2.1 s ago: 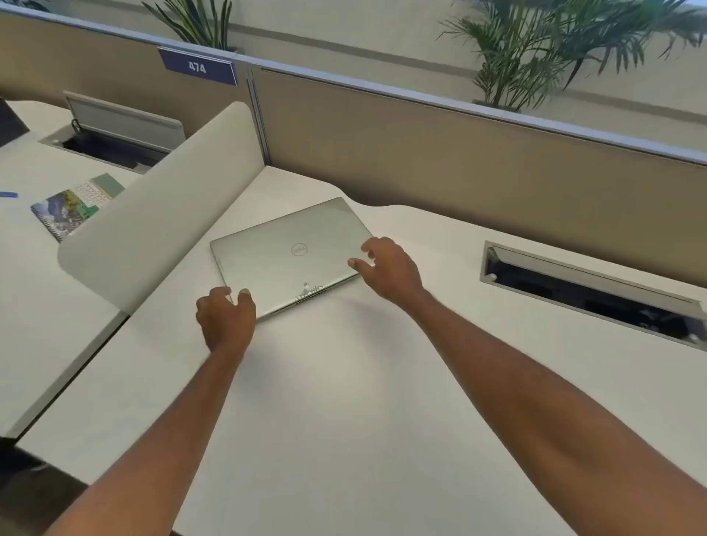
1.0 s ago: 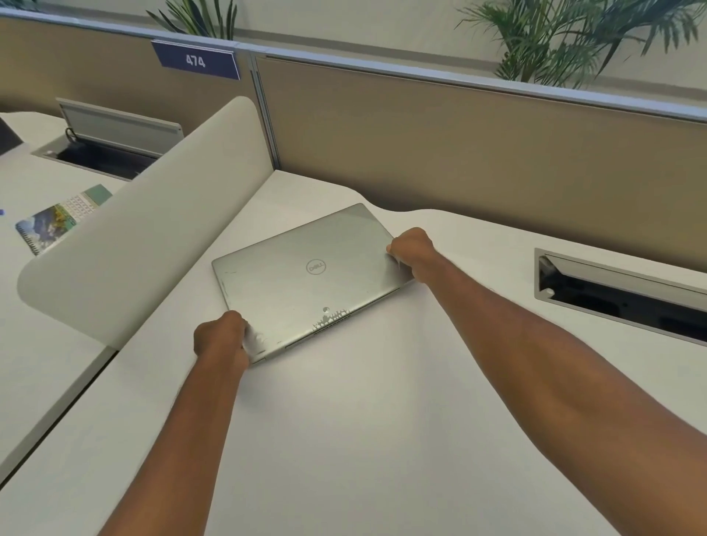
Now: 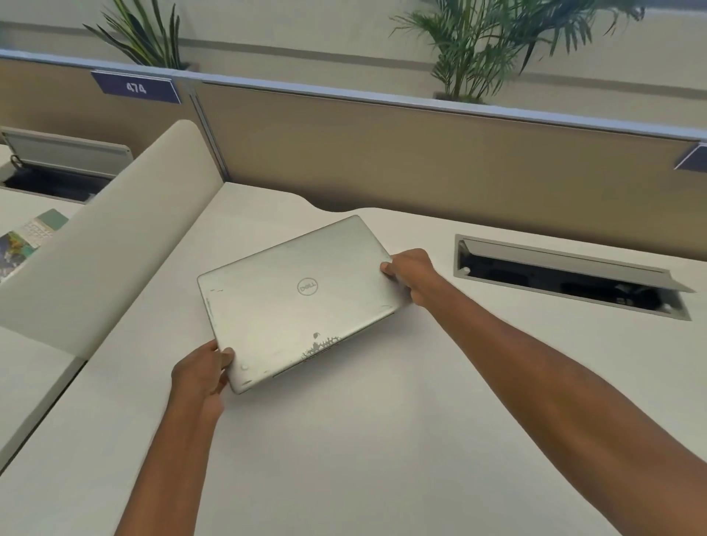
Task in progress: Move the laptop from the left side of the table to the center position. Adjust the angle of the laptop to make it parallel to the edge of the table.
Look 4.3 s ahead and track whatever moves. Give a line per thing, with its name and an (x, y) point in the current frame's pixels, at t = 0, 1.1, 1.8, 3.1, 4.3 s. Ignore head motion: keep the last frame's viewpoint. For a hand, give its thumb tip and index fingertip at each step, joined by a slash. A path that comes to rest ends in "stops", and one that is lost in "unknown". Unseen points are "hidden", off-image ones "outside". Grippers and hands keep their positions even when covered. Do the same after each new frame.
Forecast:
silver Dell laptop: (307, 292) (515, 388) (524, 399) (525, 403) (544, 413)
left hand: (229, 358)/(226, 341) (421, 441)/(431, 422) (436, 460)/(449, 456) (505, 349)/(478, 343) (472, 396)/(469, 388)
right hand: (384, 269)/(392, 269) (602, 386)/(604, 389) (610, 397)/(613, 390) (557, 500)/(580, 508) (614, 443)/(619, 454)

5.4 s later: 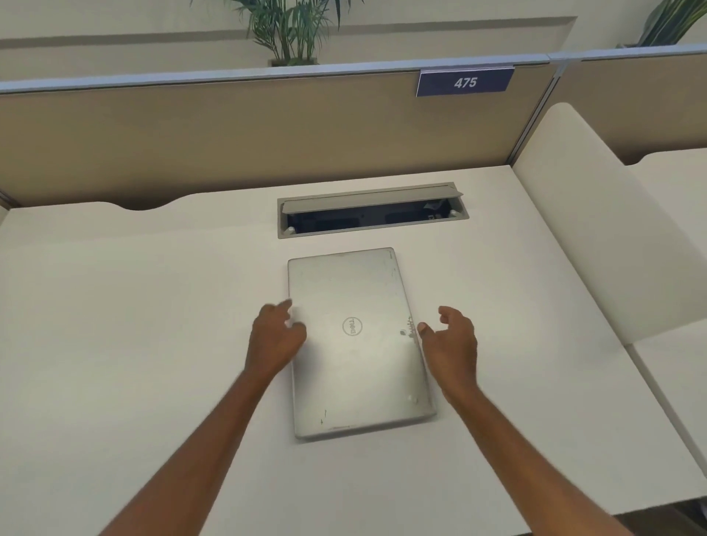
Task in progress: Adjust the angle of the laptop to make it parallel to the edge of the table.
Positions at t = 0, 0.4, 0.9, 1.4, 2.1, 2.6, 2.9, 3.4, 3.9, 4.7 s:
silver Dell laptop: (352, 333) (352, 333) (353, 332) (347, 333) (356, 327) (352, 314) (354, 317) (371, 324) stops
left hand: (295, 327)/(293, 307) (333, 276)/(331, 255) (354, 259)/(340, 261) (344, 248)/(323, 269) (282, 260)/(286, 292) (256, 289)/(278, 319) (261, 296)/(279, 325) (281, 305)/(296, 335) (294, 329)/(292, 354) (316, 408)/(291, 357)
right hand: (423, 327)/(437, 313) (383, 440)/(399, 432) (383, 426)/(376, 424) (390, 409)/(386, 417) (440, 343)/(442, 338) (433, 298)/(436, 300) (435, 301)/(438, 298) (456, 311)/(464, 300) (453, 309)/(451, 307) (447, 393)/(455, 333)

